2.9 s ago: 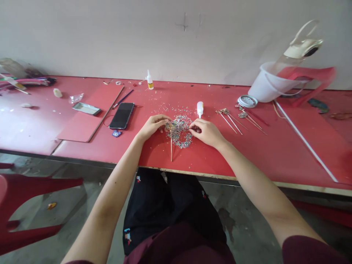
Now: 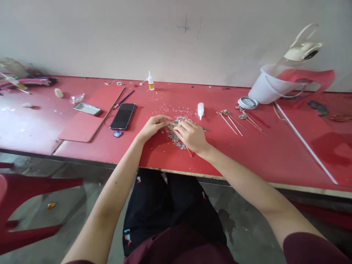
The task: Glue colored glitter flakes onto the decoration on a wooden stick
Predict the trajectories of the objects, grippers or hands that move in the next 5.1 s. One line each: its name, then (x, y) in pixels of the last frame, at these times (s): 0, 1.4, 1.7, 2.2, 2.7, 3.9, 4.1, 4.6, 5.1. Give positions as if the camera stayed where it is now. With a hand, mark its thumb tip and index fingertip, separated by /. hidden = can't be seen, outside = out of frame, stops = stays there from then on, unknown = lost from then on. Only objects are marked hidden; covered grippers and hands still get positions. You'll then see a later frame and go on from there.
white glue bottle: (201, 110) (201, 110) (201, 110) (201, 109) (192, 108) (187, 116) (186, 119) (184, 119) (190, 113)
wooden stick with decoration: (180, 140) (174, 130) (177, 134) (180, 139) (180, 139) stops
right hand: (176, 130)/(175, 132) (172, 151)/(172, 152) (176, 140)/(175, 144) (199, 109)/(203, 108) (193, 109)/(192, 112) (185, 113)/(186, 116) (182, 118)/(184, 118) (180, 120)/(181, 119) (193, 106)/(187, 113)

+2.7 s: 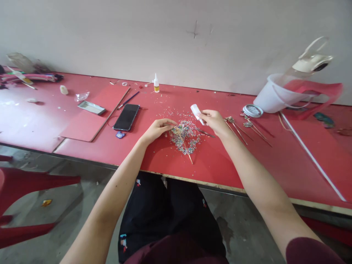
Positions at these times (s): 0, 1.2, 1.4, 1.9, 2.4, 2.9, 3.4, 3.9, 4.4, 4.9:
white glue bottle: (197, 113) (193, 122) (192, 124) (190, 125) (196, 119) (193, 119) (192, 119) (199, 116) (193, 117) (193, 118)
right hand: (198, 114)/(197, 116) (191, 119)/(191, 121) (188, 123)/(189, 123) (186, 125)/(186, 124) (200, 112)/(193, 118) (194, 115)/(192, 117) (194, 116)/(192, 117) (205, 111)/(198, 114) (199, 113)/(191, 114) (198, 114)/(191, 115)

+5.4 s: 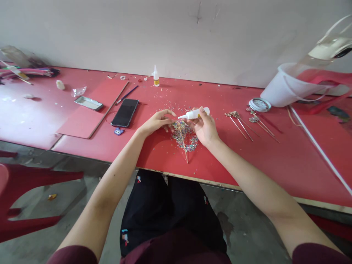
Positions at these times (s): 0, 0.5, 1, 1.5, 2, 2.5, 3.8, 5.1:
white glue bottle: (196, 114) (194, 114) (192, 115) (192, 117) (192, 118) (196, 117) (204, 116) (199, 117)
right hand: (201, 107)/(195, 111) (196, 110)/(194, 112) (191, 114)/(192, 111) (190, 114)/(192, 114) (191, 113)/(193, 116) (199, 109)/(196, 118) (205, 106)/(201, 114) (195, 113)/(193, 115)

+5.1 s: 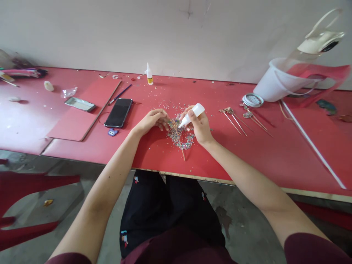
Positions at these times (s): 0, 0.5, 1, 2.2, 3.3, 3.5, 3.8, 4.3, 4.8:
white glue bottle: (193, 114) (193, 117) (189, 118) (186, 118) (188, 118) (187, 118) stops
right hand: (189, 110)/(187, 113) (181, 117)/(182, 119) (183, 115)/(180, 122) (178, 120)/(178, 118) (179, 120)/(180, 116) (180, 118)/(181, 118) (180, 118)/(182, 123) stops

